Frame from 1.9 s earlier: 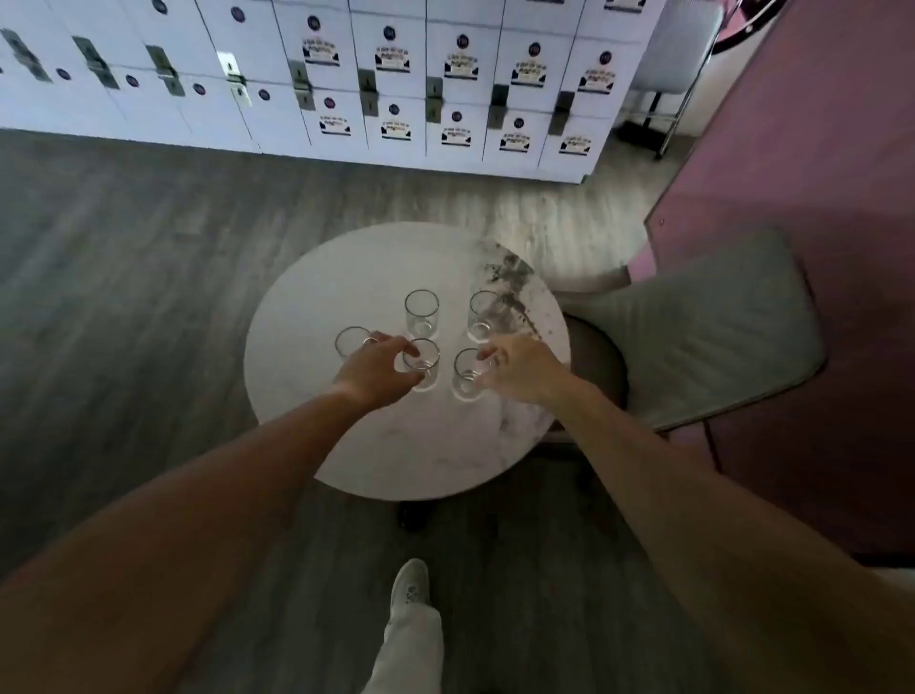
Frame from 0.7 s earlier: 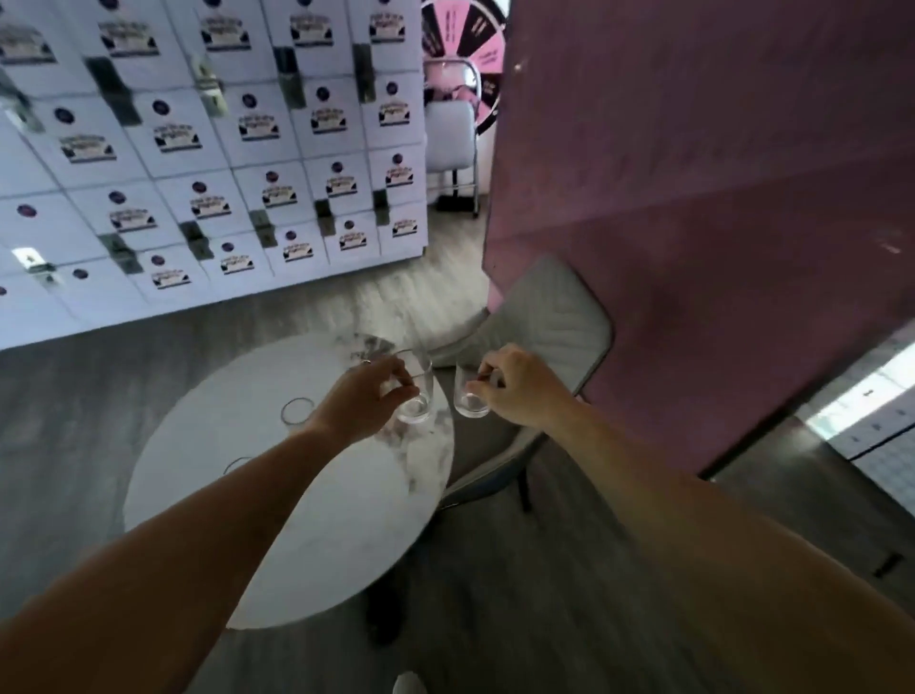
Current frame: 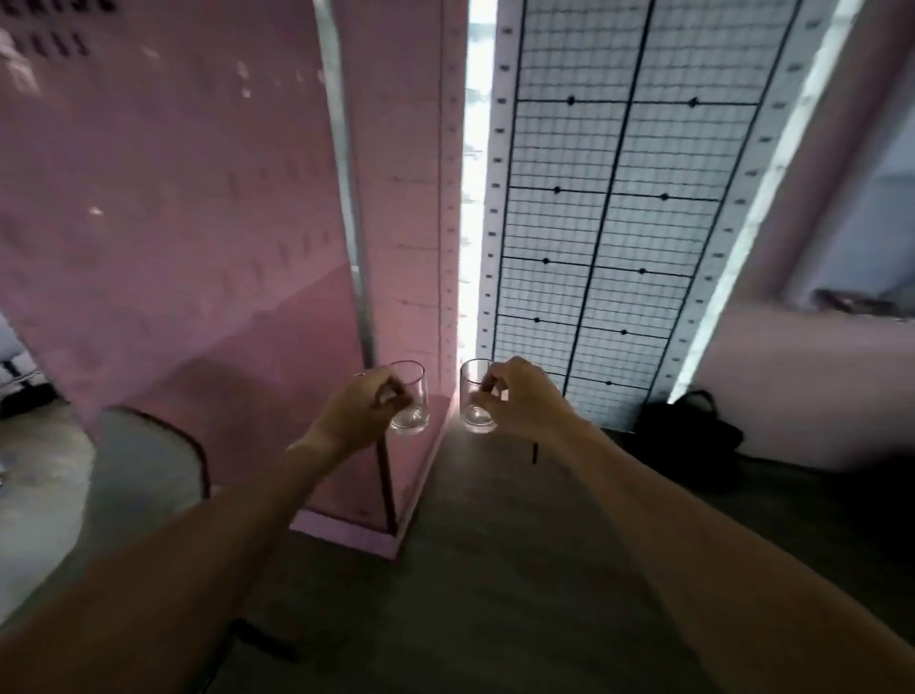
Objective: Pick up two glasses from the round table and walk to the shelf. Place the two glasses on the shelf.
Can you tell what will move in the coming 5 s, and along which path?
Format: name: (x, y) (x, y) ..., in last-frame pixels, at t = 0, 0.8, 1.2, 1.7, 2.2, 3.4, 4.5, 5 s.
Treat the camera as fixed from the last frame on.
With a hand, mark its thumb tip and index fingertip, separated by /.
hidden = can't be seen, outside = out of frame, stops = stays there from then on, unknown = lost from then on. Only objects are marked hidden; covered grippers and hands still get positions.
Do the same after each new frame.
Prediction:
clear drinking glass: (407, 396) (744, 309) (858, 302) outside outside outside (892, 144) (887, 141)
clear drinking glass: (479, 396) (807, 350) outside outside outside (905, 159) (875, 155) (868, 155)
left hand: (420, 400)/(410, 400) (747, 315)/(747, 313) (866, 308)/(858, 305) outside outside outside/(912, 143) (877, 149)/(886, 133) (882, 156)/(877, 150)
right hand: (478, 394)/(487, 395) (807, 339)/(824, 346) outside outside outside outside (910, 147)/outside (906, 148)/(914, 134)

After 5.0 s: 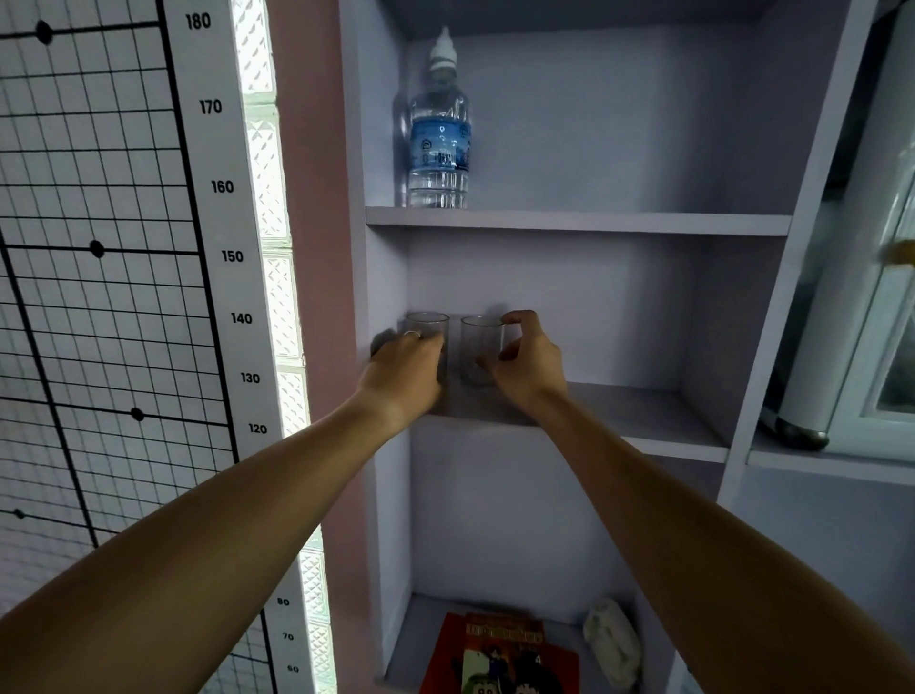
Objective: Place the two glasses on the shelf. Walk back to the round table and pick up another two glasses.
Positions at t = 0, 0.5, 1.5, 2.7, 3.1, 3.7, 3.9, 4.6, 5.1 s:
clear drinking glass: (426, 343) (423, 340) (396, 350) stops
clear drinking glass: (480, 351) (459, 347) stops
left hand: (432, 374)/(432, 356) (440, 382)/(428, 373) (190, 447)/(190, 441) unknown
right hand: (490, 355)/(504, 324) (491, 365)/(490, 341) (342, 403)/(355, 410) unknown

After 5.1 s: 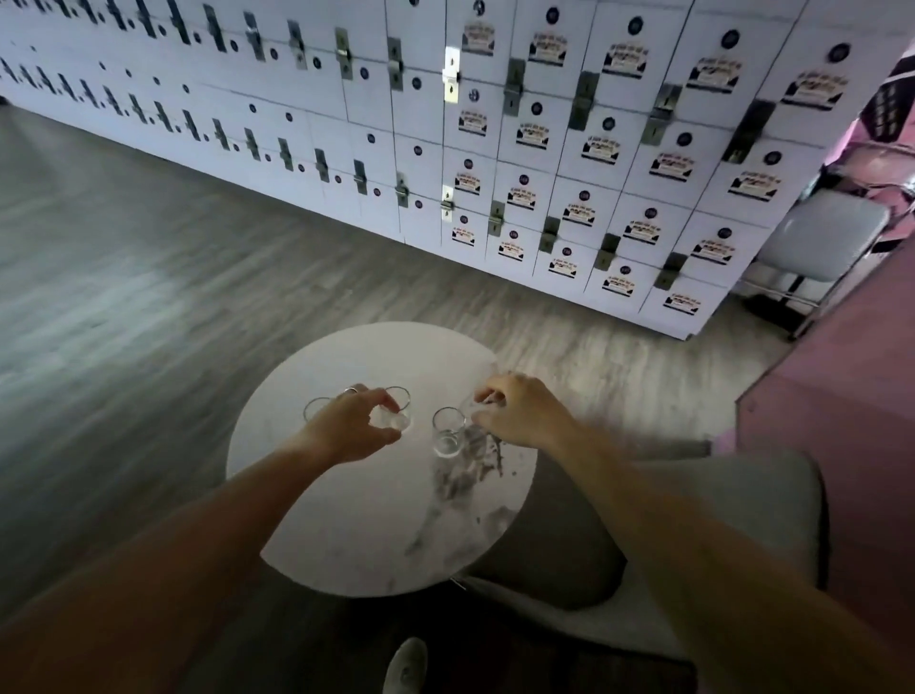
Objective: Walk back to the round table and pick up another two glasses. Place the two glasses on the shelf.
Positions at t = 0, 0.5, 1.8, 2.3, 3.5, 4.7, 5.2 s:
clear drinking glass: (396, 408) (395, 405) (848, 517) hidden hidden hidden hidden
clear drinking glass: (448, 431) (448, 428) outside hidden hidden hidden hidden
left hand: (397, 434)/(395, 412) (395, 424)/(396, 411) (845, 539)/(873, 507) unknown
right hand: (472, 417)/(474, 402) (440, 440)/(445, 433) outside unknown

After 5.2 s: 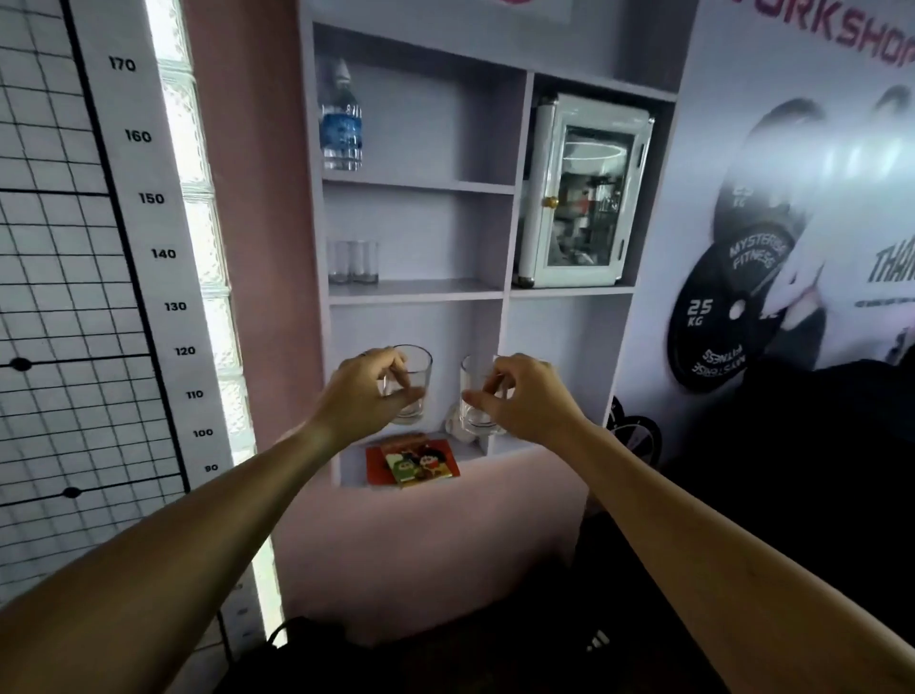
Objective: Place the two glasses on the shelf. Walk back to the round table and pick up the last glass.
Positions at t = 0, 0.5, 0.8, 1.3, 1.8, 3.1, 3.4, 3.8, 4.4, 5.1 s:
clear drinking glass: (407, 384) (385, 294) (381, 264) (365, 264) (364, 265) (351, 267) (349, 266) (349, 266) hidden hidden
clear drinking glass: (482, 393) (438, 301) (416, 265) (400, 265) (395, 266) (376, 266) (379, 263) (379, 263) hidden hidden
left hand: (424, 394)/(405, 388) (399, 295)/(386, 290) (395, 264)/(379, 267) (371, 270)/(364, 266) (380, 267)/(351, 243) (348, 273)/(345, 264) (340, 304)/(333, 298) (222, 372)/(204, 372) unknown
right hand: (463, 394)/(487, 398) (423, 301)/(440, 304) (408, 268)/(421, 268) (393, 266)/(406, 266) (386, 264)/(395, 253) (379, 271)/(386, 245) (369, 280)/(376, 278) (264, 349)/(260, 343) outside unknown

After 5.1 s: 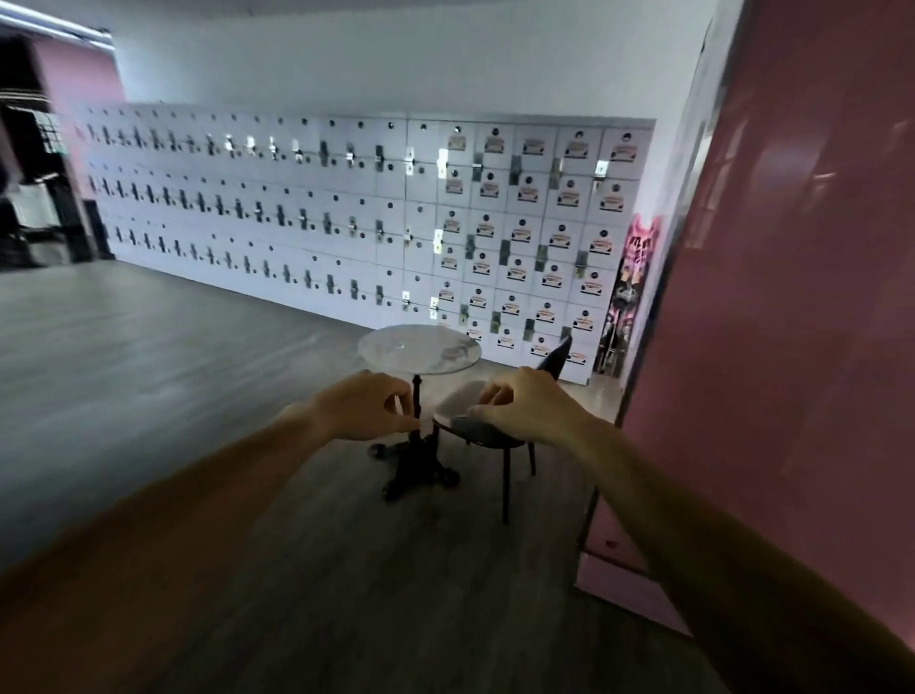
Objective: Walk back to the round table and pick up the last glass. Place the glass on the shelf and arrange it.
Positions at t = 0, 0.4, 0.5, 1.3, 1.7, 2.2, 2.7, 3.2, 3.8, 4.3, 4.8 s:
clear drinking glass: hidden (400, 342) (400, 342) (400, 342) (400, 342) (400, 342) (400, 342) (402, 342) (437, 304) (486, 304) (473, 362)
left hand: (419, 420)/(409, 416) (411, 355)/(403, 354) (408, 340)/(401, 339) (371, 279)/(367, 279) (376, 288)/(374, 289) (386, 304)/(385, 304) (390, 332)/(390, 331) (394, 341)/(396, 341) (431, 305)/(439, 302) (468, 301)/(487, 301) (450, 368)/(477, 369)
right hand: (467, 408)/(476, 404) (443, 340)/(449, 340) (441, 326)/(446, 325) (392, 281)/(398, 281) (395, 283)/(399, 284) (398, 298)/(401, 300) (399, 326)/(401, 326) (399, 336)/(400, 337) (433, 297)/(436, 299) (479, 297)/(485, 301) (459, 354)/(463, 361)

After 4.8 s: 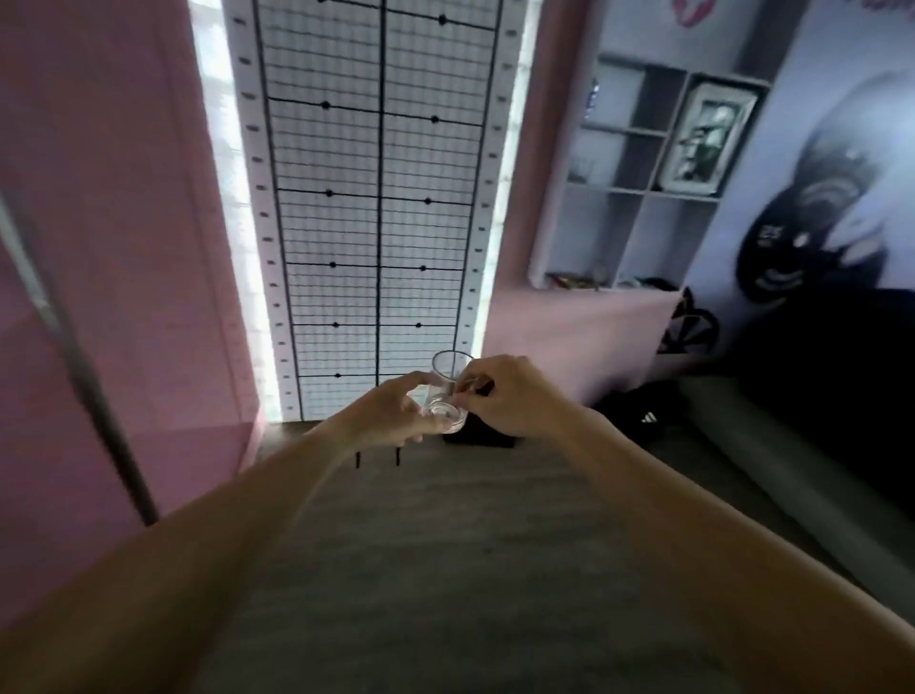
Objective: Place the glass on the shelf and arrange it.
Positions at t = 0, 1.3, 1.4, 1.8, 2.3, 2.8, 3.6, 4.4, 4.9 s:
clear drinking glass: (449, 391) (633, 252) (633, 249) (625, 226) (617, 195) (614, 177) (608, 173) (597, 170) (594, 170)
left hand: (464, 423)/(458, 386) (632, 270)/(626, 255) (631, 264)/(625, 250) (624, 240)/(618, 228) (619, 207)/(610, 198) (619, 187)/(608, 178) (612, 183)/(599, 178) (605, 179)/(590, 175) (594, 177)/(588, 178)
right hand: (459, 398)/(464, 394) (634, 253)/(636, 252) (635, 248)/(636, 247) (626, 225)/(628, 225) (619, 197)/(620, 196) (616, 179)/(618, 178) (612, 176)/(614, 174) (599, 171)/(599, 165) (595, 173)/(595, 158)

